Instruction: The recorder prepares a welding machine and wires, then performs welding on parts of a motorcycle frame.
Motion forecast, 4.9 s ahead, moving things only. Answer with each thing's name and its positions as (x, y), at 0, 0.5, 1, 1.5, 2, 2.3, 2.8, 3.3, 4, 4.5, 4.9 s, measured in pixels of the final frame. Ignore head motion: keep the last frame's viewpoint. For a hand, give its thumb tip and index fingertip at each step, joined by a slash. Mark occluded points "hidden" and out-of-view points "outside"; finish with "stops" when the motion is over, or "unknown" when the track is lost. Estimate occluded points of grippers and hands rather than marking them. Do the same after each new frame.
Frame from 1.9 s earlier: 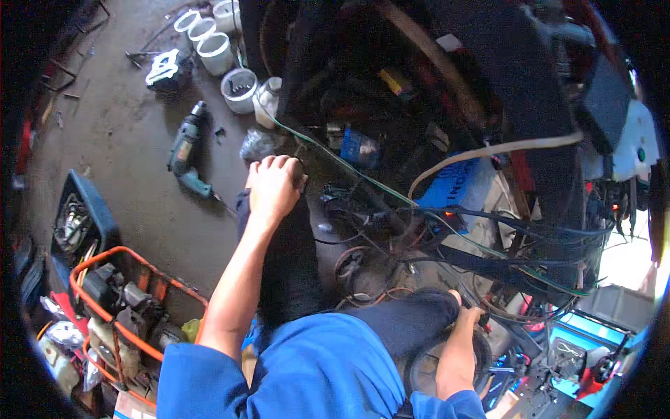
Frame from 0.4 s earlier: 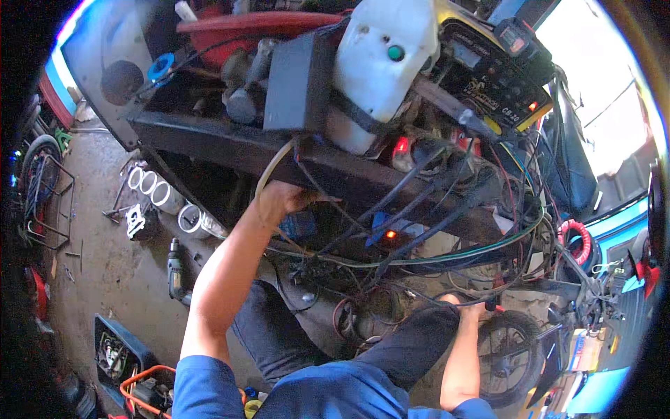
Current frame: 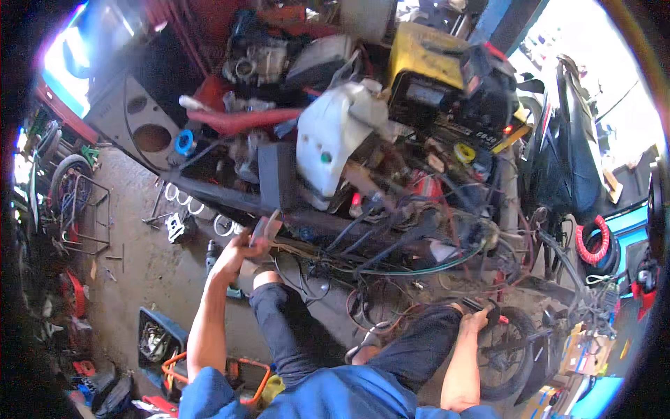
black and red welding electrode holder with cable: (487, 312) (523, 388) hidden hidden hidden hidden (599, 388) (565, 399) (525, 347) (471, 335) (490, 299)
red and grey Nikko Steel electrode box: (264, 233) (227, 349) (345, 372) (498, 387) outside outside outside outside outside (425, 401) (428, 394)
left hand: (259, 250)/(258, 234) (222, 390)/(222, 378) outside/(295, 408) outside outside outside outside outside outside (464, 403)/(442, 402) (470, 399)/(448, 397)
right hand: (493, 304)/(484, 304) (519, 381)/(515, 379) unknown

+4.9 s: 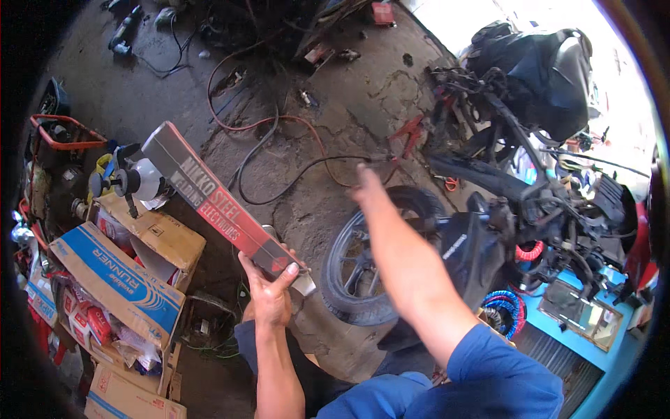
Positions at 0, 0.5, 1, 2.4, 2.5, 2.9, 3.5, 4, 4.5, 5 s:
red and grey Nikko Steel electrode box: (223, 206) (147, 292) hidden (470, 330) (471, 315) (428, 342) (367, 357) (384, 333) (348, 358) (334, 388)
bundle of grey welding rods: hidden hidden hidden (587, 357) (590, 349) (585, 337) (584, 327) (602, 327) (603, 353) (606, 332)
right hand: (359, 163)/(355, 168) (520, 391)/outside unknown

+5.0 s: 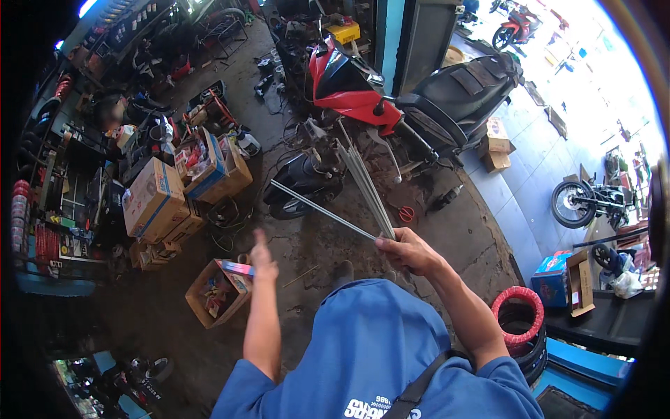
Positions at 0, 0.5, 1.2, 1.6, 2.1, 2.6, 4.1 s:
red and grey Nikko Steel electrode box: (239, 268) (275, 276) (275, 276) (275, 276) (275, 276) (275, 276) (306, 232)
bundle of grey welding rods: (367, 191) (363, 188) (335, 196) (329, 185) (347, 195) (362, 262) (342, 242)
left hand: (256, 236)/(264, 244) (324, 191)/(341, 190) (325, 173)/(339, 194) (333, 174)/(346, 191) (350, 192)/(352, 183) (358, 248)/(364, 257) (312, 234)/(316, 233)
right hand: (378, 243)/(387, 253) (379, 233)/(389, 239) (416, 210)/(380, 215) (387, 206)/(373, 216) (377, 238)/(384, 246) (381, 283)/(392, 286) (361, 251)/(365, 249)

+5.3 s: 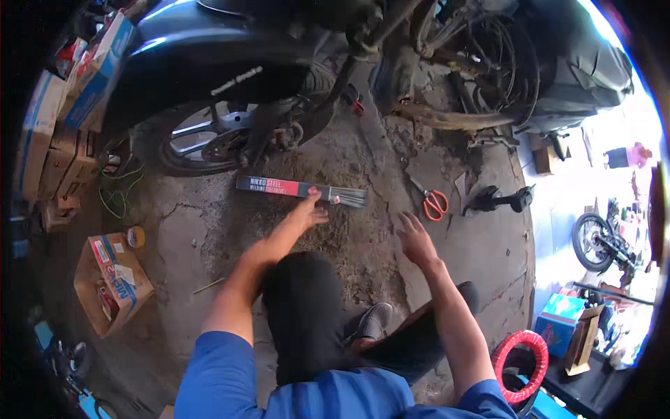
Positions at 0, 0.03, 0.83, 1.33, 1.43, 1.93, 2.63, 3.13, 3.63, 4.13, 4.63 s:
red and grey Nikko Steel electrode box: (285, 189) (285, 188) (299, 188) stops
left hand: (320, 190)/(319, 194) (324, 192)/(323, 197) (248, 416)/(246, 408) unknown
right hand: (396, 232)/(397, 212) (408, 236)/(409, 218) (521, 413)/(521, 399) (630, 302)/(622, 300) (643, 266)/(637, 264) unknown

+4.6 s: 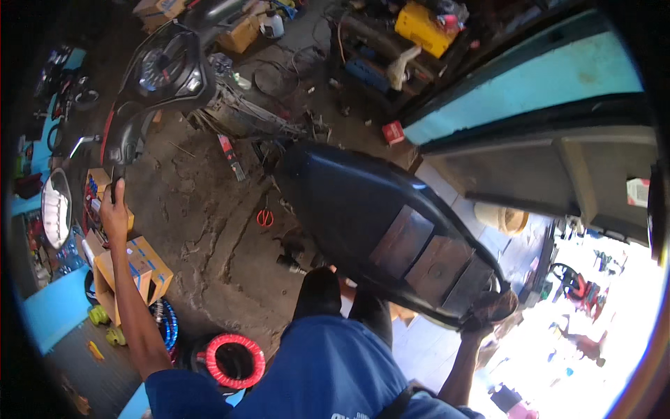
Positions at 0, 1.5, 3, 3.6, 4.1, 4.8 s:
partly dismantled red and black scooter: (288, 166) (283, 147) (288, 137) (312, 124) (292, 138) (276, 161)
left hand: (122, 185)/(116, 184) (137, 184)/(128, 186) (166, 157)/(154, 161) (194, 142)/(181, 139) (167, 173)/(159, 164) (154, 200)/(143, 181)
right hand: (490, 317)/(486, 304) (514, 277)/(503, 264) (512, 285)/(509, 269) (512, 261)/(503, 258) (486, 281)/(502, 273) (477, 328)/(471, 308)

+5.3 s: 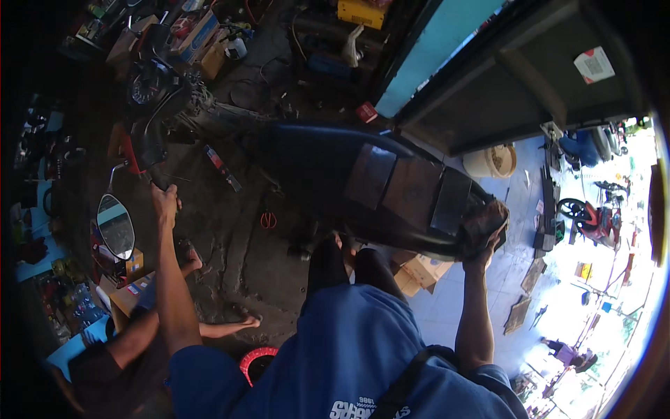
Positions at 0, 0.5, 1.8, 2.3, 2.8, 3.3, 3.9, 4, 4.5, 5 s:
partly dismantled red and black scooter: (272, 152) (258, 141) (260, 139) (258, 129) (273, 119) (268, 122) (276, 125) (274, 123) (266, 135) (223, 162)
left hand: (173, 186)/(166, 176) (171, 189)/(160, 178) (169, 176)/(162, 168) (167, 173)/(159, 164) (173, 167)/(166, 161) (167, 165)/(157, 158) (170, 159)/(161, 150) (164, 158)/(156, 151) (166, 154)/(153, 145) (200, 240)/(190, 232)
right hand: (500, 238)/(488, 225) (482, 229)/(496, 212) (505, 207)/(493, 196) (507, 191)/(491, 181) (509, 166)/(492, 162) (508, 167)/(492, 159) (511, 164)/(492, 160) (509, 165)/(492, 161) (438, 246)/(438, 244) (308, 311)/(318, 304)

